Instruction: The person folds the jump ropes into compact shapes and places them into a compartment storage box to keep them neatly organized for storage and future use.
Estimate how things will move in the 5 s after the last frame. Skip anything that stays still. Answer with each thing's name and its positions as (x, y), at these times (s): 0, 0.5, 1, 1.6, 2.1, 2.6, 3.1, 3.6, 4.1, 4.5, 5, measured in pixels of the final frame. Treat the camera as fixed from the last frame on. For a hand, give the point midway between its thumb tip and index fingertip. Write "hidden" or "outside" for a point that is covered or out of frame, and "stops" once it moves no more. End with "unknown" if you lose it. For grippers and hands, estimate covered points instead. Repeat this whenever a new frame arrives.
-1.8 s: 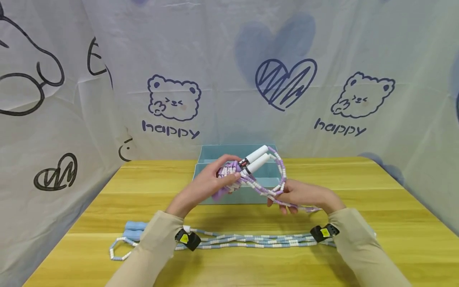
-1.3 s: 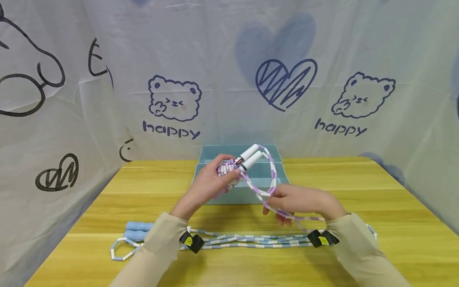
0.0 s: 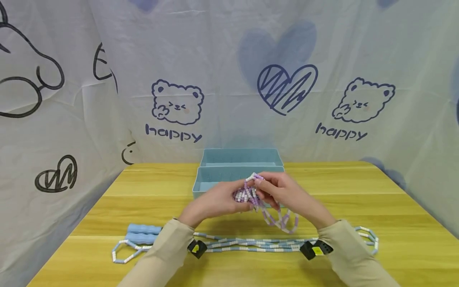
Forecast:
purple and white beaded jump rope: (248, 194) (249, 198) (251, 201) (250, 192) (249, 192) (254, 200) (248, 183) (242, 173) (232, 170) (225, 167) (222, 164)
left hand: (253, 192) (253, 187) (252, 192) (252, 184) (250, 183) (256, 192) (249, 178) (242, 169) (231, 162) (221, 157) (216, 153)
right hand: (253, 185) (250, 183) (272, 171) (275, 180) (280, 193) (272, 180) (269, 182) (268, 180) (273, 175) (261, 176) (242, 203)

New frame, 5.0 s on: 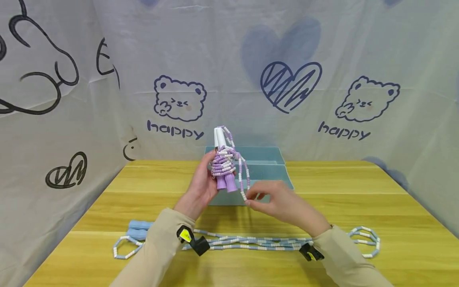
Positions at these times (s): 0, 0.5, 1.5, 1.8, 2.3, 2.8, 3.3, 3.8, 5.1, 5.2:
purple and white beaded jump rope: (224, 161) (226, 161) (240, 174) (249, 190) (248, 189) (252, 218) (250, 194) (243, 175) (272, 204) (272, 204)
left hand: (218, 150) (220, 149) (237, 160) (250, 175) (249, 173) (253, 208) (251, 181) (240, 160) (270, 188) (271, 189)
right hand: (243, 201) (256, 201) (271, 173) (264, 177) (259, 185) (266, 170) (276, 172) (273, 193) (272, 173) (273, 172)

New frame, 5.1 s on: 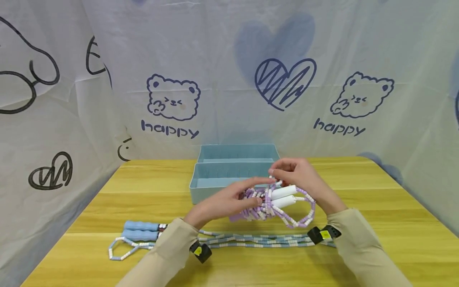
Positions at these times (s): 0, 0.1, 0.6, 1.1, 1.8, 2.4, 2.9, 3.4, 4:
purple and white beaded jump rope: (266, 203) (266, 203) (248, 181) (250, 184) (255, 187) (254, 177) (252, 174) (243, 165) (240, 165)
left hand: (264, 188) (264, 188) (247, 166) (247, 169) (253, 171) (246, 178) (244, 175) (241, 172) (235, 160)
right hand: (267, 171) (267, 171) (273, 163) (261, 168) (268, 171) (270, 170) (274, 170) (256, 173) (241, 179)

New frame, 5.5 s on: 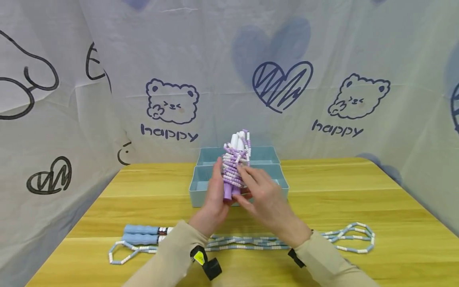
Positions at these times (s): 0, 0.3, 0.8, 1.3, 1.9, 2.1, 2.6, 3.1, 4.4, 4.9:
purple and white beaded jump rope: (235, 165) (235, 161) (231, 166) (225, 178) (229, 192) (229, 193) (230, 192) (231, 146) (248, 160) (242, 160)
left hand: (229, 160) (239, 164) (237, 173) (226, 184) (226, 196) (225, 198) (225, 192) (226, 150) (239, 159) (234, 156)
right hand: (234, 180) (232, 182) (231, 188) (251, 171) (263, 162) (261, 162) stops

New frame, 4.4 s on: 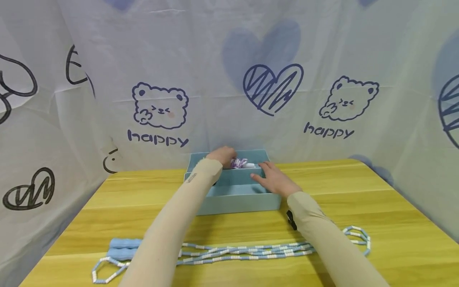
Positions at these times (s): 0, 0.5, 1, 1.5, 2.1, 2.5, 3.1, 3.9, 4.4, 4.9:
purple and white beaded jump rope: (240, 164) (234, 164) (228, 166) stops
blue and white beaded jump rope: (232, 253) (232, 253) (232, 253) (232, 253) (232, 253) (232, 253) (232, 253) (223, 250) (222, 246) (237, 203)
left hand: (231, 163) (226, 160) (220, 145) (213, 154) (180, 177) (175, 203) (164, 233) (168, 239) (188, 231) (217, 208)

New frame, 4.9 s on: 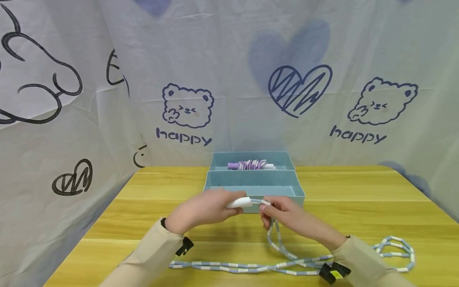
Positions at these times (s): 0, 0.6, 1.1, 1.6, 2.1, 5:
blue and white beaded jump rope: (260, 203) (264, 182) (272, 162) (266, 157) (262, 154) (285, 196)
left hand: (239, 207) (234, 195) (235, 175) (228, 172) (220, 172) (263, 188)
right hand: (258, 210) (281, 184) (294, 157) (306, 144) (319, 145) (285, 168)

